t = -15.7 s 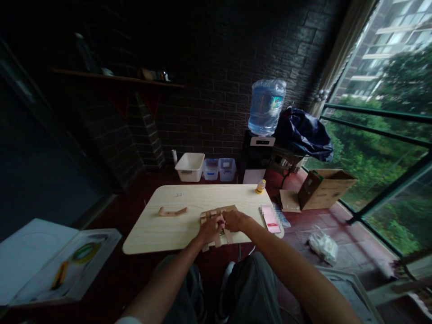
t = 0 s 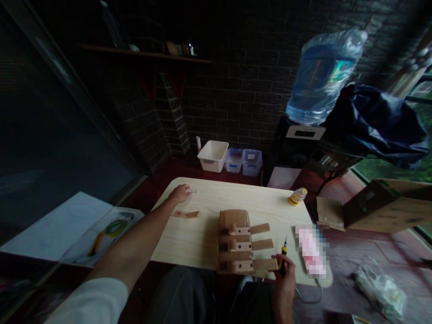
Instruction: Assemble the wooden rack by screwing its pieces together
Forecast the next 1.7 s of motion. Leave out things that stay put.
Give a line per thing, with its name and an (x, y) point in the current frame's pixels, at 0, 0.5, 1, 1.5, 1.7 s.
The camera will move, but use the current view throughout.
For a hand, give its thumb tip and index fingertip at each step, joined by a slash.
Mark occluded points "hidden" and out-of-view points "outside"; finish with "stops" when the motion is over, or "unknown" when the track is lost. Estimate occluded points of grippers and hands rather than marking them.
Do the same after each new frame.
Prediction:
yellow and black screwdriver: (284, 254) (276, 246) (292, 253) (282, 254) (282, 261)
curved wooden hook piece: (185, 214) (179, 215) (194, 222) (211, 230) (215, 239)
left hand: (195, 193)/(192, 189) (182, 211)/(172, 209) unknown
right hand: (283, 263)/(278, 256) (264, 251)/(266, 248) (285, 258)/(281, 249) (267, 255)/(277, 246) (266, 265)/(275, 253)

